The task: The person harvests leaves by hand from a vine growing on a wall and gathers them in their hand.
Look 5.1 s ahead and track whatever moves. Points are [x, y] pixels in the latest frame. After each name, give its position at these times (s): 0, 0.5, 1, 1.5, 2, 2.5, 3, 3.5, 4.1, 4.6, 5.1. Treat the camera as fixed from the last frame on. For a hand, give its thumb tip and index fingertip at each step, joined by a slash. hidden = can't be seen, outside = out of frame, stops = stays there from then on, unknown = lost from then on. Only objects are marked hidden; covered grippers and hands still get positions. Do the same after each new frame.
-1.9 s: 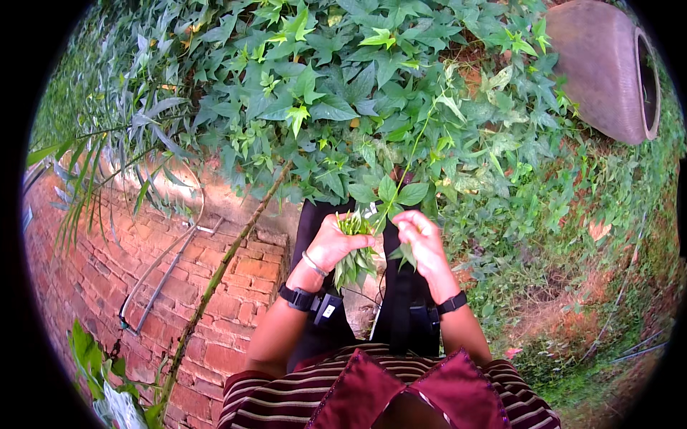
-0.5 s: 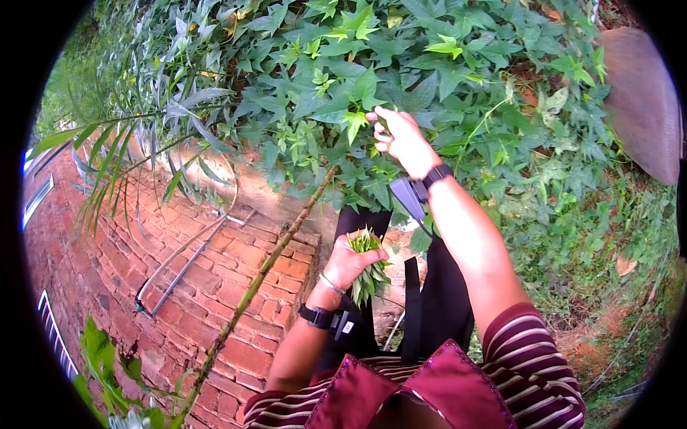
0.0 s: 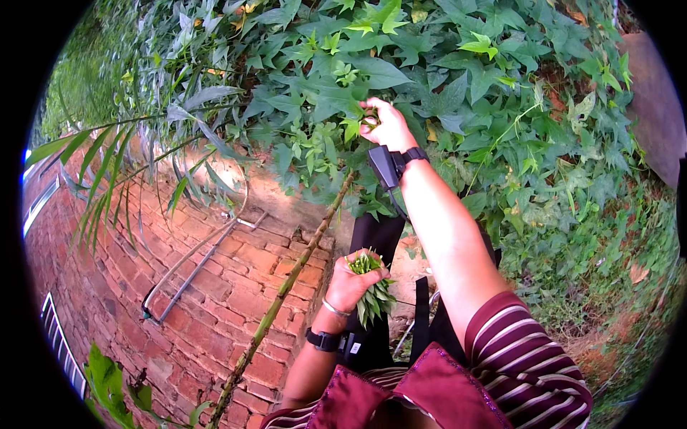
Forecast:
bunch of green leaves: [370, 284] [374, 287] [381, 286] [376, 284] [359, 283] [365, 286] [359, 283] [363, 284] [386, 283] [459, 334] [555, 376]
small light green shoot: [355, 127] [398, 156] [422, 154] [426, 107] hidden hidden hidden hidden hidden hidden hidden
light green leafy shoot: [381, 19] [381, 19] [381, 19] [381, 19] [346, 34] [388, 66] [374, 45] [399, 80] hidden hidden hidden
left hand: [385, 273]/[379, 264] [387, 276]/[383, 265] [395, 274]/[391, 262] [390, 272]/[387, 262] [370, 274]/[366, 263] [375, 272]/[371, 260] [368, 272]/[363, 260] [374, 271]/[371, 261] [392, 263]/[390, 256] [481, 300]/[480, 277] [578, 367]/[583, 327]
right hand: [367, 102]/[366, 104] [406, 129]/[401, 126] [414, 132]/[407, 133] [412, 77]/[406, 80] [363, 27]/[360, 32] [394, 55]/[387, 48] [371, 24]/[365, 34] [404, 71]/[398, 62] [423, 222]/[414, 203] [509, 337]/[497, 301] [617, 355]/[634, 284]

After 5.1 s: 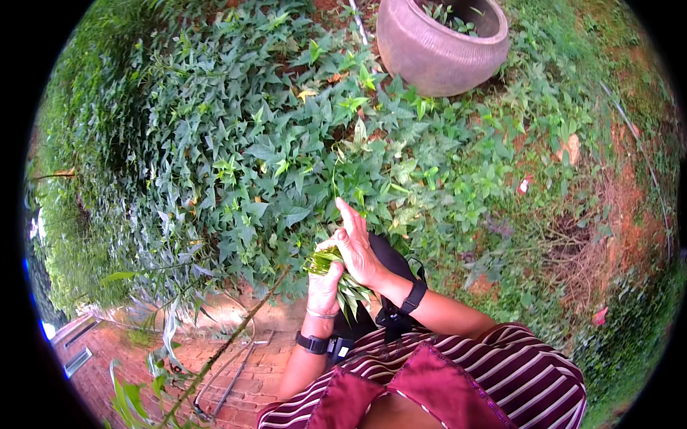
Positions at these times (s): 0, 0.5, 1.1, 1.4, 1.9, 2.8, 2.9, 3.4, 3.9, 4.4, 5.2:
bunch of green leaves: [338, 276] [352, 282] [338, 290] [340, 289] [325, 256] [359, 227] [358, 225] [354, 226] [345, 236] [335, 254] [342, 275]
left hand: [342, 262]/[338, 243] [357, 263]/[348, 254] [339, 287]/[342, 277] [348, 286]/[340, 277] [329, 249]/[330, 238] [363, 222]/[362, 207] [363, 221]/[362, 206] [360, 220]/[360, 206] [352, 233]/[355, 216] [340, 245]/[341, 232] [351, 265]/[349, 250]
right hand: [337, 236]/[342, 201] [368, 222]/[346, 224] [363, 188]/[361, 188] [366, 196]/[369, 195] [356, 199]/[356, 204] [356, 177]/[357, 172] [363, 184]/[365, 182] [371, 187]/[367, 189] [372, 188]/[367, 189] [383, 195]/[379, 198] [361, 253]/[363, 256]

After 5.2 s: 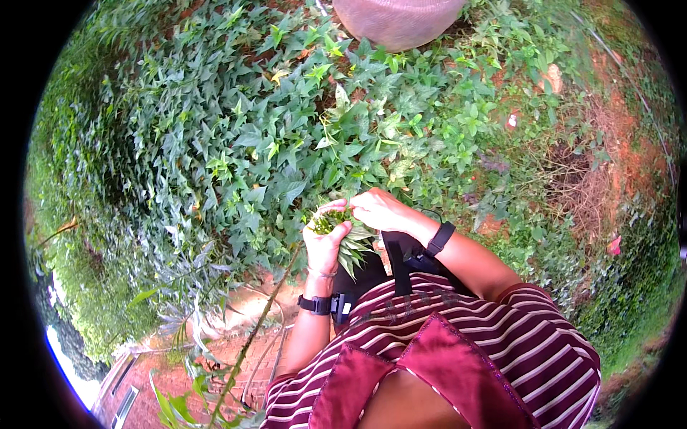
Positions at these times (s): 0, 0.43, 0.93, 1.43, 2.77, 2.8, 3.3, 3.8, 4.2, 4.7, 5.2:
bunch of green leaves: [342, 235] [375, 219] [391, 206] [381, 173] [327, 120] [326, 120] [328, 118] [328, 116] [335, 118] [327, 108] [323, 109]
left hand: [349, 224]/[343, 209] [382, 205]/[377, 191] [397, 191]/[393, 177] [394, 160]/[395, 146] [336, 115]/[338, 109] [336, 115]/[338, 108] [337, 114]/[340, 108] [336, 113]/[341, 106] [343, 115]/[350, 108] [332, 101]/[345, 91] [329, 103]/[342, 95]
right hand: [356, 211]/[359, 213] [383, 198]/[381, 203] [394, 187]/[392, 194] [403, 139]/[402, 140] [336, 58]/[335, 61] [337, 58]/[336, 61] [343, 68]/[342, 70] [407, 72]/[414, 74] [391, 61]/[393, 63] [352, 105]/[353, 107] [344, 93]/[341, 94]

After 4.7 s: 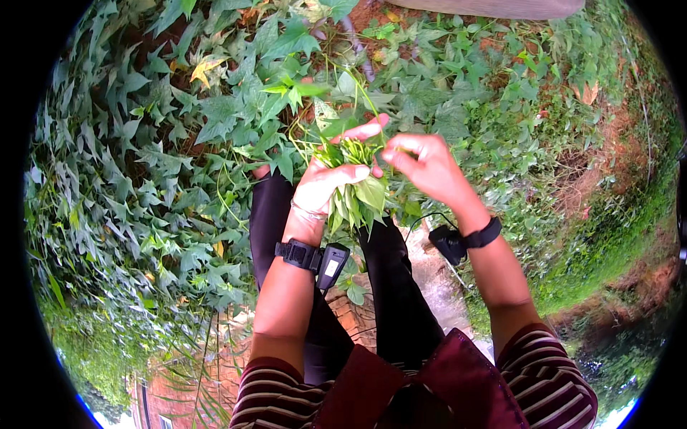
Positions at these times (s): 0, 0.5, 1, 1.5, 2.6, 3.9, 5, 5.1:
bunch of green leaves: [351, 180] [345, 190] [346, 194] [357, 190] [364, 184] [371, 180] [354, 190] [351, 189]
left hand: [365, 170]/[378, 128] [363, 184]/[379, 145] [365, 190]/[384, 161] [371, 188]/[390, 160] [376, 183]/[389, 162] [378, 175]/[379, 159] [366, 186]/[362, 172] [362, 185]/[358, 170]
right hand: [392, 157]/[391, 156] [358, 109]/[347, 107] [378, 107]/[370, 102] [390, 117]/[379, 119] [420, 138]/[411, 139] [442, 98]/[459, 76] [500, 66]/[499, 66] [500, 65]/[497, 65]

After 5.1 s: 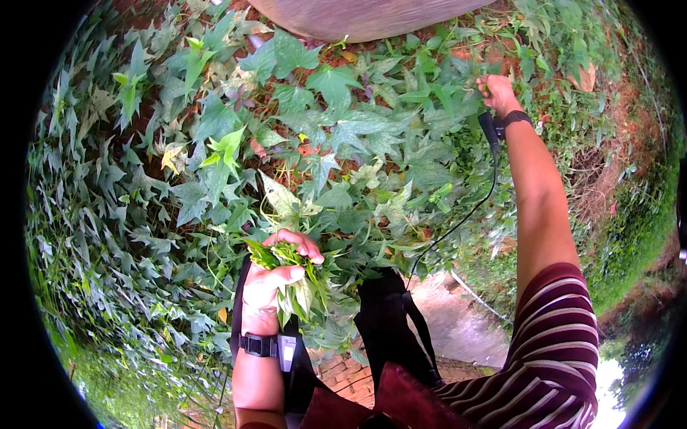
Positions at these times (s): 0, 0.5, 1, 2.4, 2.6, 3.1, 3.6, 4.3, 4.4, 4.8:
bunch of green leaves: [293, 277] [297, 270] [309, 239] [226, 236] [229, 234] stops
left hand: [302, 273]/[304, 253] [307, 261]/[309, 242] [313, 224]/[307, 194] [220, 219]/[213, 204] [223, 215]/[215, 200] stops
right hand: [482, 78]/[479, 79] [465, 80]/[458, 83] [316, 185]/[304, 173] [136, 48]/[141, 46] [145, 76]/[157, 78] [168, 102]/[182, 104] [154, 115]/[162, 116] [179, 120]/[178, 127] [178, 94]/[177, 98] [243, 48]/[248, 49]

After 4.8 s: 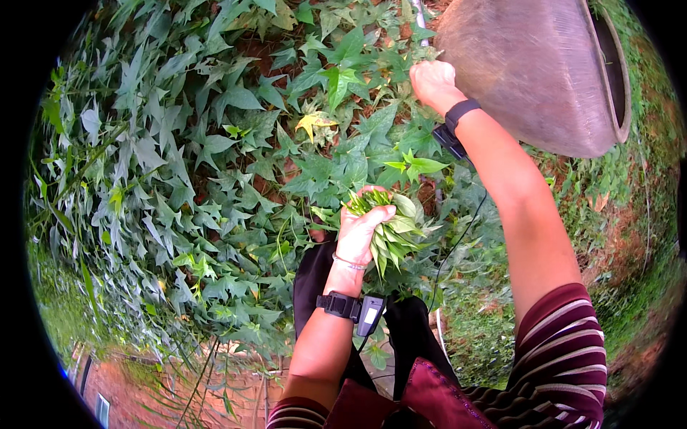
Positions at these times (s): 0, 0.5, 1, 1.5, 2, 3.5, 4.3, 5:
bunch of green leaves: [386, 225] [385, 226] [388, 231] [396, 234] [393, 265] [398, 256] [426, 317] [352, 421]
light green leafy shoot: [413, 165] [413, 165] [413, 165] [425, 181] [481, 219] hidden hidden hidden
left hand: [392, 209]/[384, 193] [392, 212]/[384, 195] [397, 215]/[388, 198] [402, 217]/[394, 202] [399, 251]/[397, 236] [414, 248]/[413, 232] [432, 306]/[434, 288] outside/[341, 382]
right hand: [422, 80]/[421, 82] [415, 73]/[415, 76] [398, 142]/[398, 139] [407, 169]/[415, 172] [476, 184]/[473, 192] [412, 87]/[414, 86] [488, 240]/[482, 244] outside/[297, 285]

